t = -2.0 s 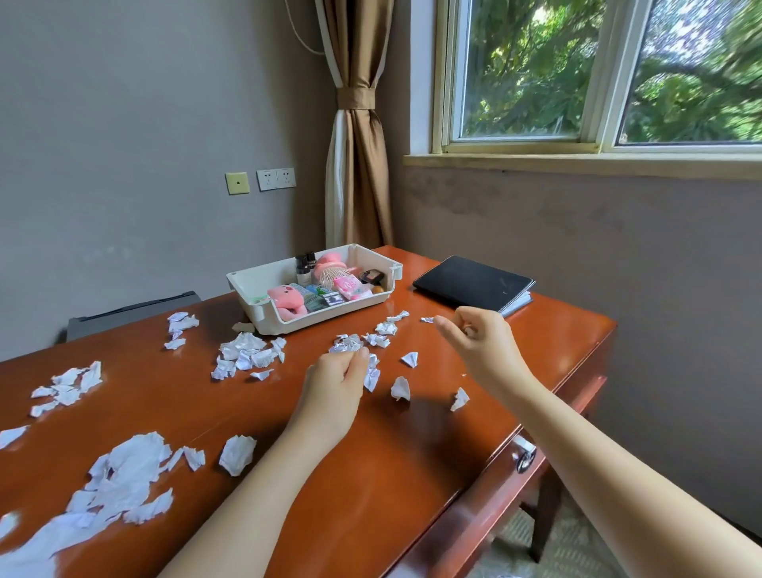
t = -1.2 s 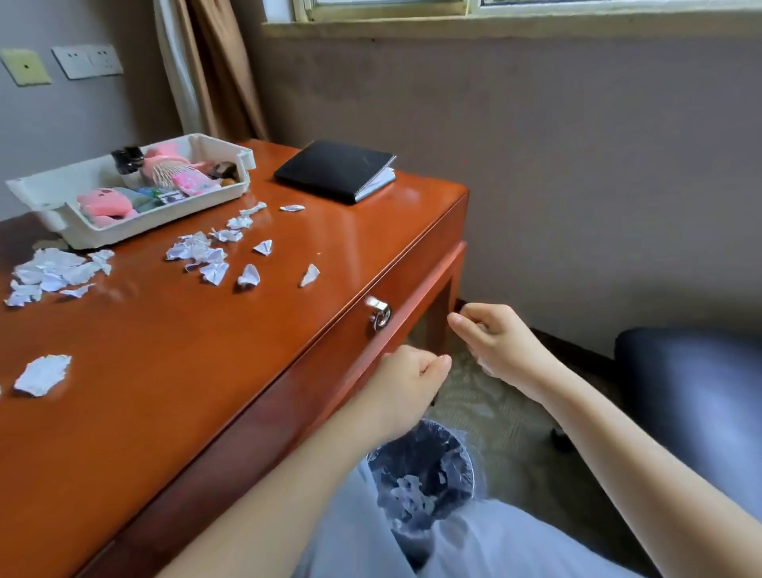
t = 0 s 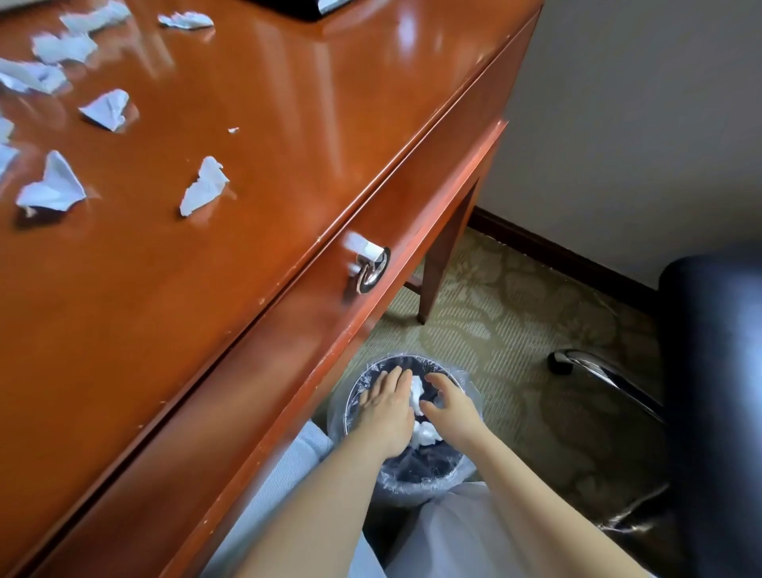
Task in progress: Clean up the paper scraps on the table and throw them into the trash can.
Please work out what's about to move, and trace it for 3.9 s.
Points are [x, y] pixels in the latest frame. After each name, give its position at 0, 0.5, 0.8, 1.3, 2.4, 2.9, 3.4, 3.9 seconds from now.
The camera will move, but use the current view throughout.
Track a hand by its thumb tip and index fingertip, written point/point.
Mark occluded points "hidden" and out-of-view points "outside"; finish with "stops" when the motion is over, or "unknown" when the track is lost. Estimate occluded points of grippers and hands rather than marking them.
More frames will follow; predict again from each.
handful of white paper scraps: [421, 417] [401, 454] stops
bunch of small white paper scraps: [42, 119] [42, 119] [42, 119] [42, 119] [25, 76] outside outside outside
left hand: [407, 404]/[407, 364] [443, 404]/[447, 349] [475, 415]/[480, 318] outside outside outside outside outside
right hand: [422, 401]/[425, 373] [469, 363]/[465, 326] [476, 335]/[456, 279] [92, 332]/[24, 195] outside outside outside outside

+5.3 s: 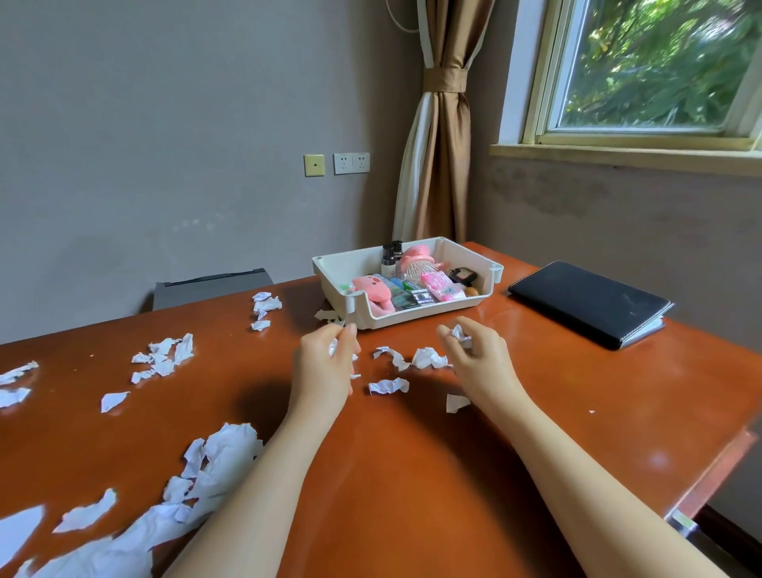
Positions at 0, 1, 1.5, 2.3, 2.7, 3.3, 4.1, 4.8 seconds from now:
bunch of white paper scraps: [338, 348] outside outside outside outside hidden hidden hidden
bunch of small white paper scraps: [460, 336] outside outside outside outside hidden hidden hidden
bunch of large torn paper pieces: [221, 465] [221, 465] [221, 465] [221, 465] [221, 465] [221, 465] [221, 465] [207, 421]
few leftover white paper scraps: [407, 367] [407, 367] [407, 367] [407, 367] [407, 367] [407, 367] [407, 367] [335, 356]
left hand: [350, 319]/[358, 347] outside outside outside outside outside [278, 448]/[234, 395] [228, 399]/[239, 366]
right hand: [437, 324]/[458, 352] outside outside outside outside [665, 558]/[634, 553] [392, 406]/[435, 345] [313, 377]/[311, 352]

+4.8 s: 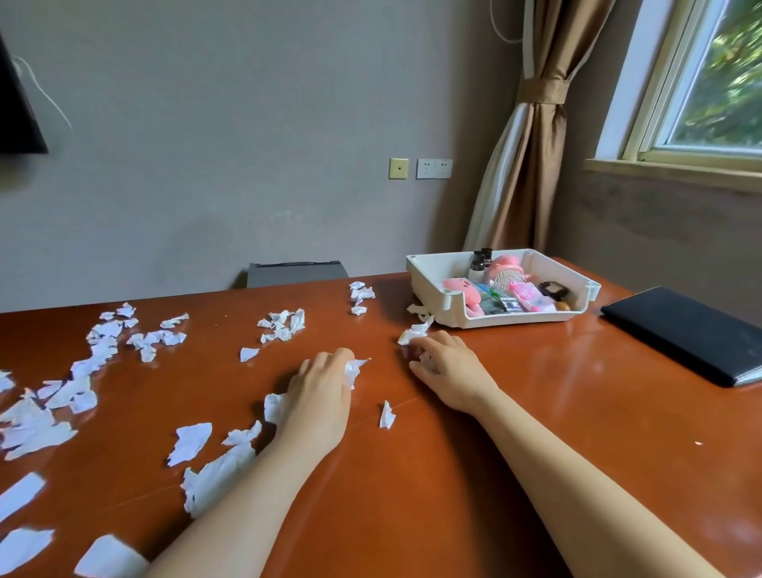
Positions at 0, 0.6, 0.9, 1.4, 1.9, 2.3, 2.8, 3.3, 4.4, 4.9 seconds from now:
bunch of large torn paper pieces: [324, 384] [319, 384] [325, 385] [335, 380] [347, 367] [349, 365] [349, 367] [390, 424] [471, 388] [701, 449]
few leftover white paper scraps: [423, 348] [421, 353] [418, 356] [432, 363] [443, 357] [446, 378] [453, 386] [532, 367] [555, 412] outside
left hand: [342, 367]/[352, 342] [362, 354]/[354, 374] [367, 364]/[361, 339] [369, 357]/[362, 366] [362, 351]/[370, 344] [369, 345]/[365, 358] [367, 339]/[361, 382] [413, 326]/[405, 378] [465, 329]/[472, 369] [687, 407]/[693, 465]
right hand: [410, 362]/[407, 340] [411, 365]/[406, 336] [403, 361]/[403, 345] [413, 367]/[431, 371] [423, 357]/[432, 362] [423, 387]/[419, 365] [430, 380]/[453, 389] [491, 346]/[535, 380] [512, 399]/[536, 433] [750, 432]/outside

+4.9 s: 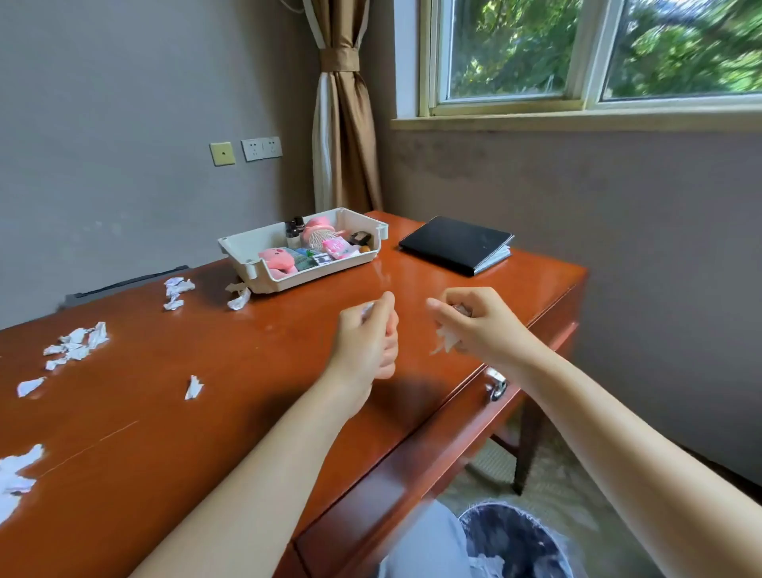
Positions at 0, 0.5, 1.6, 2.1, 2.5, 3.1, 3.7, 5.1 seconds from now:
bunch of large torn paper pieces: [369, 316] [551, 406] [507, 511] outside outside hidden hidden hidden
few leftover white paper scraps: [455, 324] [627, 426] [533, 552] [531, 566] outside hidden hidden hidden
left hand: [389, 294]/[388, 330] [565, 400]/[560, 431] [510, 510]/[503, 507] [526, 509]/[522, 490] [530, 447]/[528, 435] [282, 443]/[287, 389] [91, 446]/[27, 409] [98, 337]/[70, 314]
right hand: [423, 297]/[439, 327] [575, 391]/[622, 425] [530, 522]/[520, 530] [549, 501]/[539, 500] [543, 427]/[529, 425] [304, 420]/[290, 399] [130, 440]/[135, 388] [151, 307]/[156, 280]

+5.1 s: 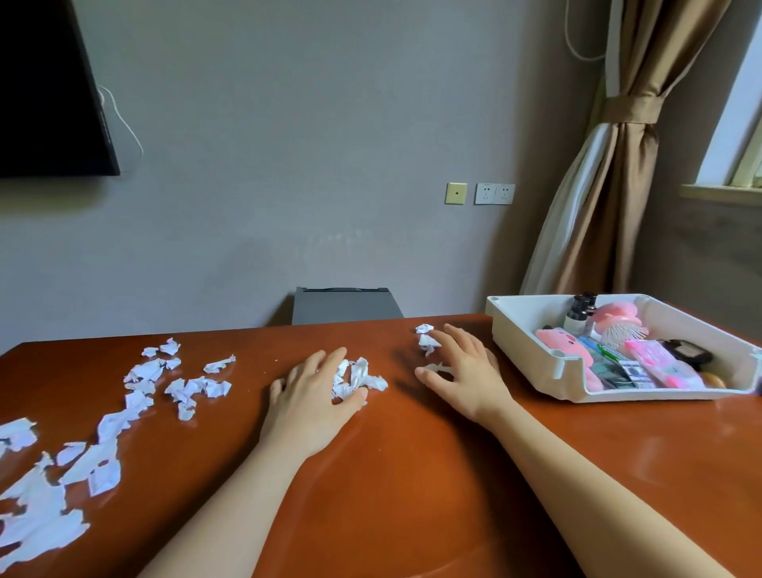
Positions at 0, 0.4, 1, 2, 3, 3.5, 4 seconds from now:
cluster of crumpled paper scraps: [351, 379] [351, 383] [353, 394] [367, 456] [366, 455] [334, 444] [331, 441]
small cluster of paper scraps: [427, 340] [421, 352] [392, 393] [400, 447] [396, 459] [423, 458] hidden
left hand: [365, 383]/[344, 343] [347, 376]/[342, 369] [360, 388]/[357, 395] [387, 453]/[382, 408] [362, 436]/[367, 450] [361, 416]/[338, 460] [354, 421]/[365, 412]
right hand: [418, 364]/[425, 329] [399, 338]/[410, 318] [374, 399]/[376, 372] [393, 449]/[392, 425] [377, 460]/[377, 442] [397, 451]/[409, 450] [405, 433]/[428, 463]

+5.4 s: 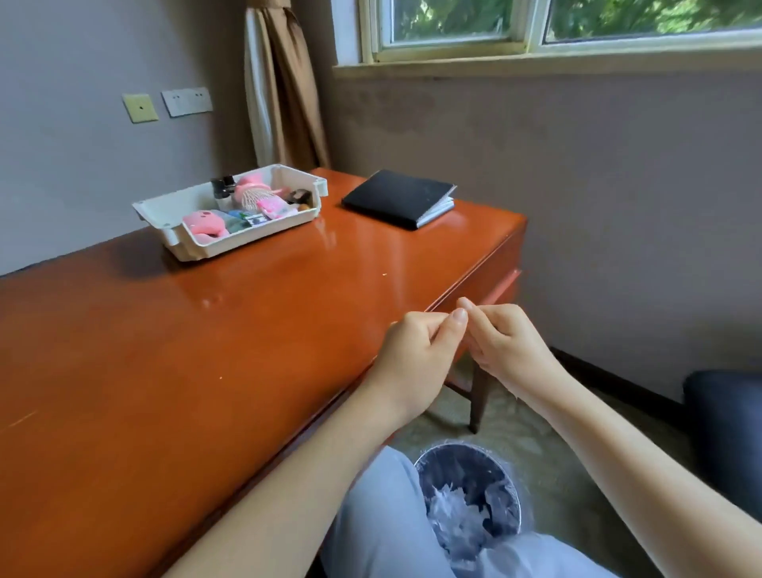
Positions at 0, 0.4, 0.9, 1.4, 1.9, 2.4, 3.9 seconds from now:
cluster of crumpled paper scraps: hidden hidden [469, 451] [460, 517] [460, 517] [460, 517] hidden
left hand: [460, 304]/[480, 366] [487, 396]/[473, 415] [474, 440]/[469, 443] [467, 463]/[463, 439] [473, 421]/[474, 390] [447, 413]/[455, 373] outside
right hand: [456, 296]/[475, 347] [504, 379]/[516, 414] [493, 436]/[494, 457] [481, 453]/[473, 456] [503, 415]/[496, 402] [448, 357]/[434, 338] outside

